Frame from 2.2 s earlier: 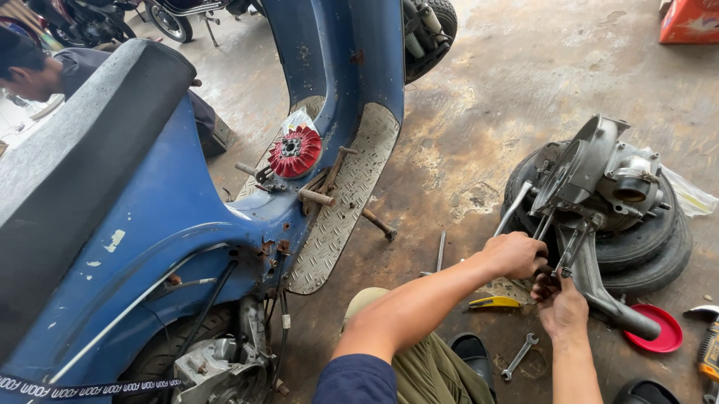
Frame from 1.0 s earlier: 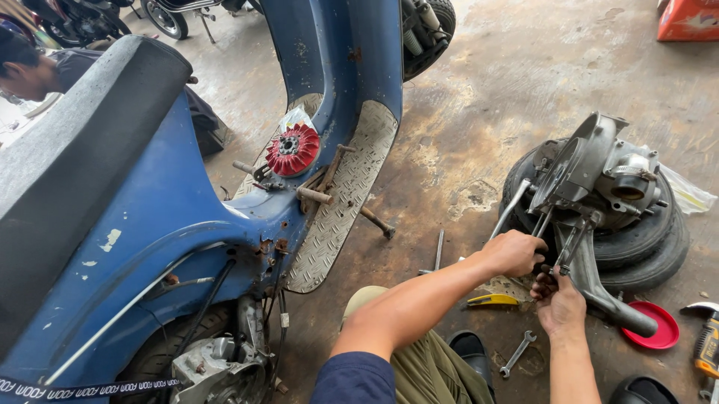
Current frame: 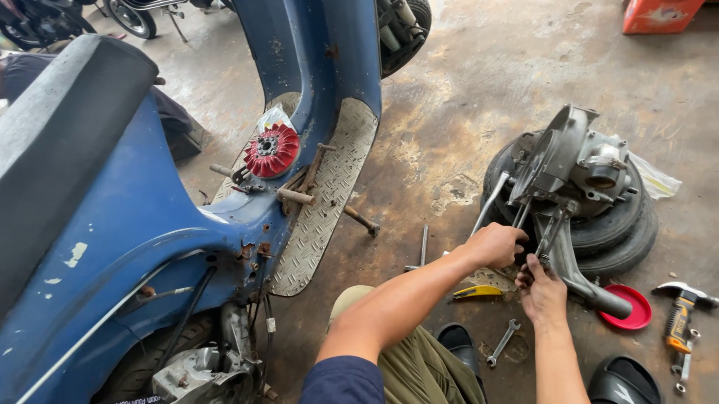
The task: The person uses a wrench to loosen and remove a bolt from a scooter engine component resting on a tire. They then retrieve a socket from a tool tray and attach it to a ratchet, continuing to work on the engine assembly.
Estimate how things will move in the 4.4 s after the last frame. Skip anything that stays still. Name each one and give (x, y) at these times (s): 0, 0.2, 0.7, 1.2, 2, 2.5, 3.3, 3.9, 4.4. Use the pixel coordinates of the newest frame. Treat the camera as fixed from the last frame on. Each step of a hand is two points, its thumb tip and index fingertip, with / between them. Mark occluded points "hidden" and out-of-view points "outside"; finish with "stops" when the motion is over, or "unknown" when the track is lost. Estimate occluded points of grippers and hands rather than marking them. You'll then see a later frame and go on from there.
left hand: (523, 248)/(526, 242) (524, 246)/(528, 239) (522, 250)/(526, 240) (521, 250)/(526, 240) (522, 249)/(526, 242) (523, 250)/(526, 242) (523, 251)/(524, 237) (512, 259)/(516, 241) (514, 255)/(519, 248)
right hand: (534, 254)/(536, 264) (542, 255)/(537, 262) (541, 259)/(538, 263) (539, 258)/(540, 263) (540, 258)/(539, 263) (537, 257)/(540, 264) (539, 256)/(542, 263) (569, 267)/(564, 273) (565, 268)/(558, 272)

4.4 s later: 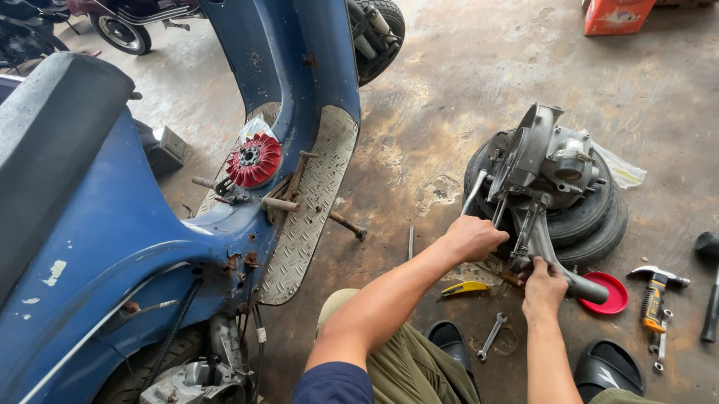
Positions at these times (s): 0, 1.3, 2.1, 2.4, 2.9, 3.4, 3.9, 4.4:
right hand: (541, 257)/(535, 261) (521, 255)/(514, 260) (511, 256)/(506, 261) stops

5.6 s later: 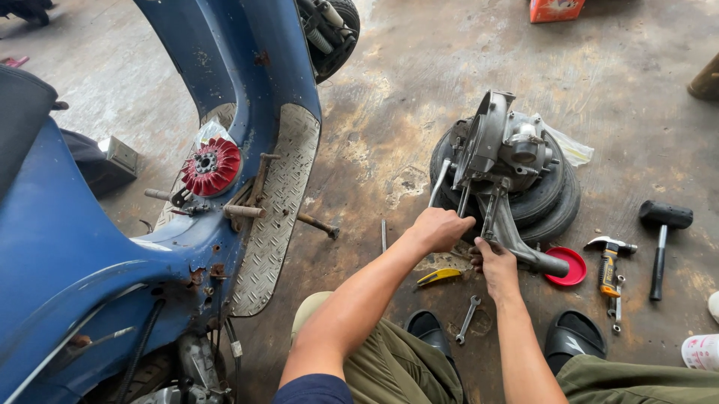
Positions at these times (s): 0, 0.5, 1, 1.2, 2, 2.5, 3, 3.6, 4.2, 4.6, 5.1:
left hand: (453, 235)/(461, 227) (460, 220)/(450, 203) (458, 227)/(458, 210) (467, 227)/(459, 211) (457, 224)/(449, 208) (463, 218)/(447, 207) (594, 194)/(599, 185) outside outside outside outside
right hand: (479, 239)/(479, 245) (477, 232)/(478, 235) (498, 282)/(500, 285) (474, 304)/(479, 306) (483, 293)/(485, 299) (517, 285)/(517, 291) outside/(700, 207) outside outside outside outside

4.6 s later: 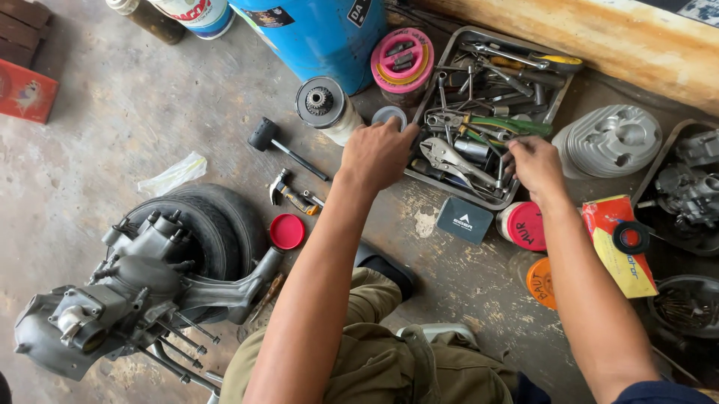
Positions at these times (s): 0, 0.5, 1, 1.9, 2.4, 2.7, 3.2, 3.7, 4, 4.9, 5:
Y-shaped three-way socket wrench: (501, 168) (501, 168) (496, 162) (331, 212) (224, 346) (209, 312) (172, 332) (227, 337) (234, 347) (245, 333) (245, 334)
left hand: (400, 153)/(404, 137) (394, 152)/(396, 139) (411, 161)/(418, 151) (239, 254)/(239, 224) (166, 385)/(195, 346) (211, 328)/(216, 308) (105, 382)/(108, 354) (174, 368)/(193, 357) (187, 359)/(195, 348) (168, 387)/(180, 371) outside
right hand: (511, 144)/(508, 145) (494, 142)/(492, 141) (495, 163)/(502, 154) (315, 237)/(310, 221) outside outside outside (188, 403)/(177, 385) outside/(176, 383) (192, 359)/(203, 343) (189, 360)/(201, 346)

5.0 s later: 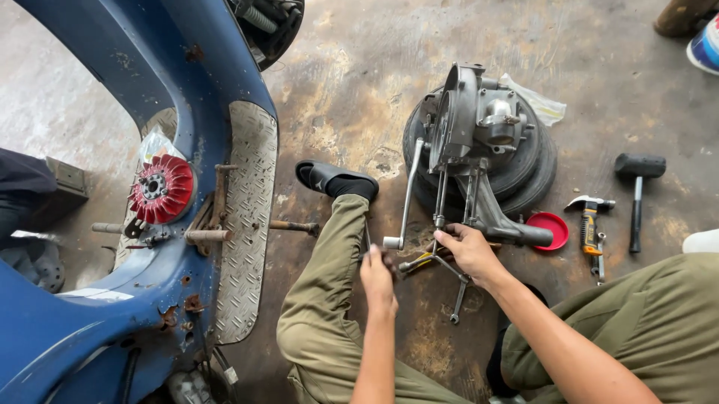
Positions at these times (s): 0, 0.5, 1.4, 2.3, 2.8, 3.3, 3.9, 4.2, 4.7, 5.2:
left hand: (371, 249)/(386, 252) (437, 268)/(437, 264) (446, 264)/(448, 274) (443, 275)/(434, 262) (430, 283)/(442, 283) (441, 271)/(440, 269) (444, 271)/(436, 261) (440, 279)/(428, 260) (424, 271)/(455, 274) (425, 266)/(455, 272)
right hand: (433, 232)/(435, 230) (441, 241)/(431, 243) (441, 237)/(432, 239) (442, 239)/(428, 247) (443, 240)/(427, 243) (441, 242)/(429, 240) (441, 243)/(429, 242) stops

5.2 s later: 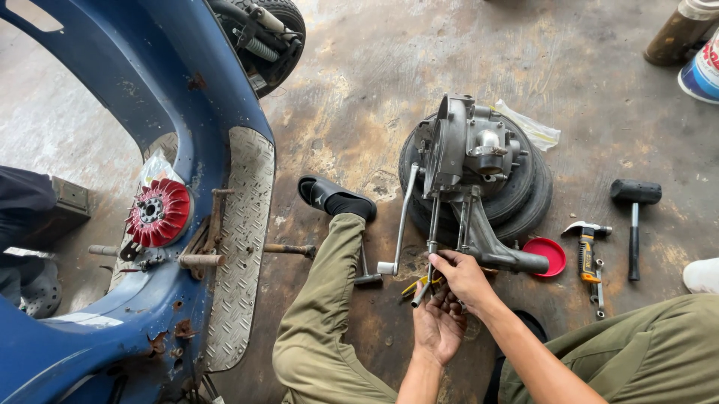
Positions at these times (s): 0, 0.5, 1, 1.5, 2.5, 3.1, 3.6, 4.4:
left hand: (419, 283)/(449, 288) (424, 281)/(434, 286) (433, 286)/(424, 276) (415, 290)/(444, 290) (435, 297)/(425, 285) (423, 288)/(446, 291) (433, 287)/(434, 284) (425, 298)/(424, 291)

